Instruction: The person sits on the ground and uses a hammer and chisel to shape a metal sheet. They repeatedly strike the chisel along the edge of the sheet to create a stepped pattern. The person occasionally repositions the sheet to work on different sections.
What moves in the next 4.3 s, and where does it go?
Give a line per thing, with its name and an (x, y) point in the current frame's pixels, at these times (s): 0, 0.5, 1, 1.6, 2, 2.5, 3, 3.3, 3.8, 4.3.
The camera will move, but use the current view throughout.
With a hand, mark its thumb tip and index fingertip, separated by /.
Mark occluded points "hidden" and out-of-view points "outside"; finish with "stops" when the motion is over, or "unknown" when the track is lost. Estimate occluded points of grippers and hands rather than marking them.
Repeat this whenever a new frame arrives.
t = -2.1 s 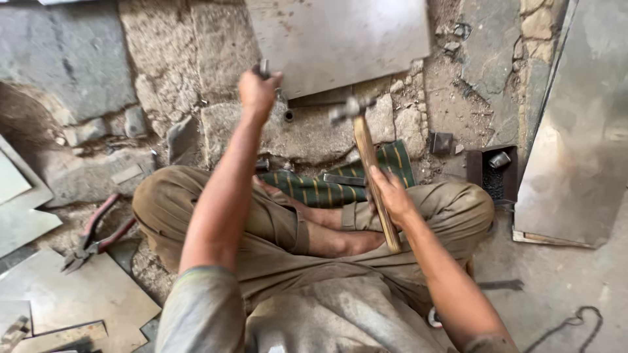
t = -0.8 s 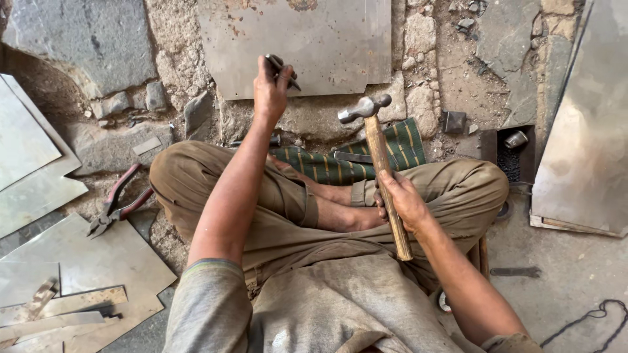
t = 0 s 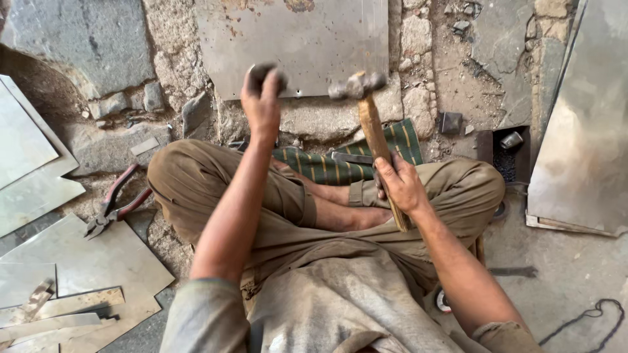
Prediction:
ball-peen hammer with wooden handle: (377, 142) (516, 117) (359, 135) (380, 170) (377, 166) (375, 162) (437, 125) (367, 128) (369, 154) (404, 106)
rust-spotted notched metal sheet: (292, 45) (306, 29) (292, 33) (249, 48) (244, 51) (247, 49) (247, 49) (247, 49) (246, 41) (270, 26)
thin steel punch: (267, 76) (266, 96) (257, 93) (234, 100) (230, 99) (272, 80) (291, 88) (304, 89) (246, 104) (281, 79)
left hand: (276, 83)/(275, 78) (281, 85)/(279, 91) (265, 81)/(263, 84) (251, 91)/(242, 95) (246, 92)/(241, 95) (268, 72)/(264, 73) (304, 88)/(295, 85) (311, 91)/(308, 84) (262, 94)/(250, 101) (297, 72)/(279, 80)
right hand: (380, 162)/(376, 170) (437, 174)/(420, 150) (364, 153)/(361, 160) (385, 162)/(373, 181) (382, 161)/(371, 180) (381, 167)/(371, 183) (431, 170)/(413, 164) (372, 156)/(370, 147) (373, 166)/(371, 177) (377, 132)/(379, 122)

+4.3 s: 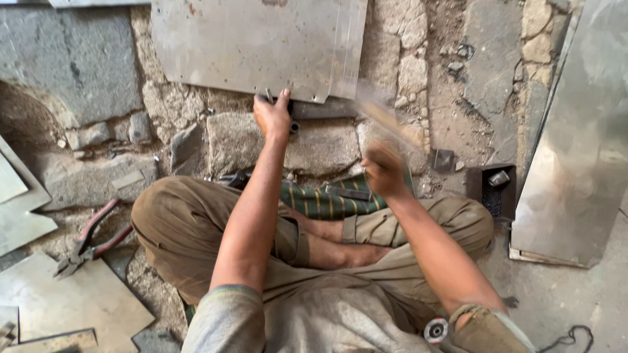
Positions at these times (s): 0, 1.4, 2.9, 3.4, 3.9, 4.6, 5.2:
ball-peen hammer with wooden handle: (392, 126) (376, 201) (387, 198) (394, 195) (404, 158) (391, 174) hidden
rust-spotted notched metal sheet: (260, 46) (349, 51) (377, 60) (377, 60) (377, 60) (377, 60) (436, 45)
thin steel punch: (270, 97) (167, 11) (307, 163) stops
thick dark pointed punch: (256, 166) (256, 166) (261, 156) (296, 64) (303, 58) (315, 103) (349, 202)
left hand: (286, 90)/(267, 97) (190, 24)/(174, 28) (256, 155)/(254, 152) (300, 66)/(284, 57) (308, 66)/(293, 53) (310, 114)/(308, 102) (250, 82)/(236, 94)
right hand: (367, 149)/(368, 139) (354, 110)/(346, 115) (374, 192)/(373, 191) (379, 195)/(379, 191) (389, 170)/(390, 158) (389, 163)/(379, 176) (392, 148)/(387, 145)

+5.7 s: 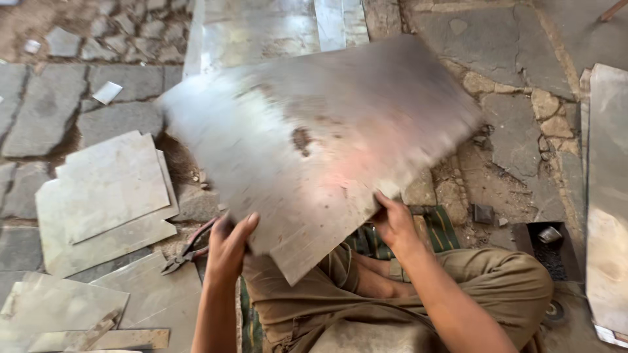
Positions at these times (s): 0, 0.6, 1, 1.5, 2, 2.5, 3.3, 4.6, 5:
rust-spotted notched metal sheet: (319, 147) (226, 126) (250, 126) (240, 65) hidden hidden hidden (159, 62) (159, 62)
smooth notched metal sheet: (610, 201) (610, 201) (610, 201) (610, 201) (610, 201) (596, 277) (579, 284) outside outside
left hand: (252, 220)/(257, 218) (264, 228)/(266, 227) (202, 236)/(199, 225) (181, 142)/(173, 136) (319, 202)/(317, 187) (338, 228)/(340, 214) (311, 224)/(316, 211) (472, 272)/(470, 264) (466, 247)/(471, 240)
right hand: (379, 189)/(372, 187) (314, 196)/(306, 205) (364, 203)/(358, 209) (315, 149)/(313, 154) (507, 256)/(498, 257) (526, 312)/(523, 313) (531, 315)/(521, 314) (473, 295)/(459, 287) outside

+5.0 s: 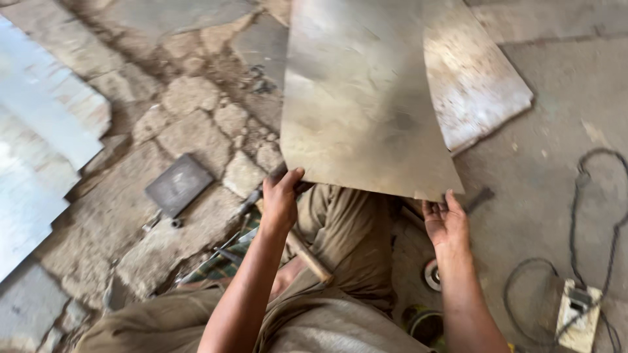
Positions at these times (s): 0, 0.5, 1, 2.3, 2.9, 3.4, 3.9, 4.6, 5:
ball-peen hammer with wooden handle: (297, 245) (297, 245) (297, 245) (135, 182) (136, 187) (125, 191) (141, 198) (229, 192) (241, 197)
smooth notched metal sheet: (363, 98) (90, 191) (58, 221) (61, 229) (82, 217) (86, 212) (97, 210) (112, 223) (112, 223)
flat steel chisel: (253, 218) (253, 218) (253, 218) (253, 218) (253, 218) (253, 218) (253, 218) (253, 218) (240, 209)
left hand: (298, 170)/(303, 159) (142, 266)/(143, 249) (84, 298)/(77, 299) (176, 184)/(151, 158) (149, 208)/(141, 183) (160, 204)/(158, 189) (161, 202)/(159, 184) (181, 223)/(179, 212) (251, 207)/(250, 205)
right hand: (455, 191)/(446, 191) (318, 157)/(312, 152) (189, 181)/(194, 180) (199, 178)/(178, 162) (202, 183)/(182, 163) (196, 183)/(174, 168) (203, 191)/(182, 177) (244, 178)/(248, 167) (258, 180)/(260, 184)

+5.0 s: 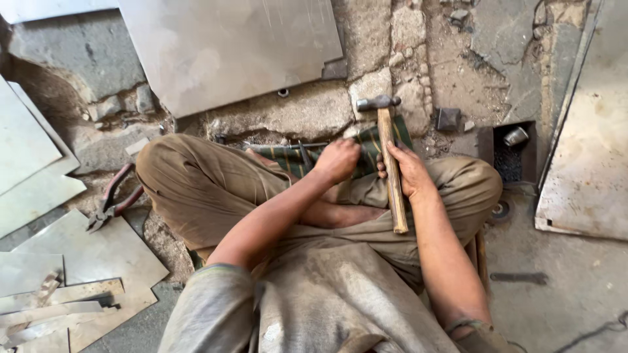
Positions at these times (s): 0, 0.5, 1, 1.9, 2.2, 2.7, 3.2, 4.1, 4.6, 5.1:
ball-peen hammer with wooden handle: (390, 159) (387, 161) (382, 160) (389, 144) (409, 81) (383, 68) (409, 86) (404, 122) (395, 150) (393, 151)
smooth notched metal sheet: (231, 49) (227, 44) (229, 35) stops
flat steel chisel: (345, 149) (234, 115) (252, 95) (288, 30) (295, 33) (285, 36) (294, 33) (318, 102) (348, 141) (348, 141)
small sheet-metal offcut: hidden hidden hidden hidden hidden hidden hidden (304, 64) (310, 63) (317, 65)
left hand: (352, 155)/(350, 150) (244, 99)/(241, 108) (247, 83)/(246, 82) (295, 33)/(290, 17) (303, 42)/(298, 29) (297, 42)/(293, 25) (302, 42)/(297, 27) (309, 80)/(305, 70) (310, 68)/(305, 68) (312, 52)/(309, 55)
right hand: (390, 145)/(385, 147) (386, 147)/(381, 147) (378, 163)/(370, 165) (375, 167)/(381, 160) (396, 132)/(404, 122) (382, 101)/(391, 99) (401, 131)/(401, 124) (396, 145)/(398, 147) (390, 153)/(387, 161) (391, 154)/(385, 160)

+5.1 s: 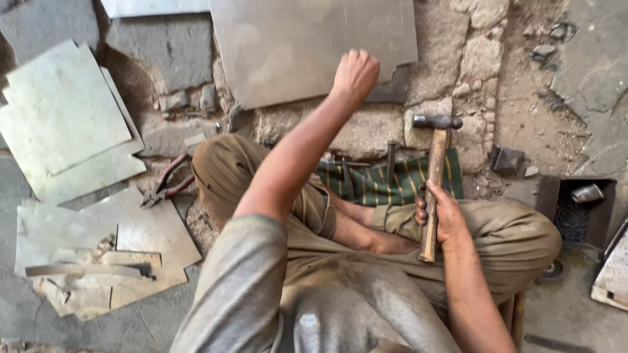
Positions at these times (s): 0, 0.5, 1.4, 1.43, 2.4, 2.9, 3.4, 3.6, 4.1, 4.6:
ball-peen hammer with wooden handle: (434, 178) (434, 174) (394, 99) (388, 99) (440, 178) (440, 183) (451, 139) (460, 107) (450, 89) (455, 98)
smooth notched metal sheet: (314, 47) (314, 47) (284, 40) (282, 41) (300, 49) stops
thick dark pointed punch: (347, 180) (347, 180) (347, 180) (347, 180) (341, 167) (331, 61) (355, 35) (357, 32) (345, 30) (352, 34)
small sheet-metal offcut: (367, 78) (355, 77) hidden hidden (348, 123) stops
left hand: (364, 65)/(361, 67) (358, 70)/(356, 66) (306, 87)/(305, 97) (305, 87)/(303, 95) (342, 165)/(341, 160) (349, 67)/(336, 55) (370, 40)/(354, 24) (373, 39)/(363, 23) (362, 36)/(356, 21) (366, 41)/(357, 29)
right hand: (431, 180)/(423, 185) (429, 178)/(423, 185) (396, 128)/(408, 102) (390, 125)/(402, 98) (444, 161)/(436, 163) (445, 168)/(437, 166) (452, 139)/(453, 119) (458, 125)/(466, 98) (443, 103)/(453, 76) (447, 122)/(461, 91)

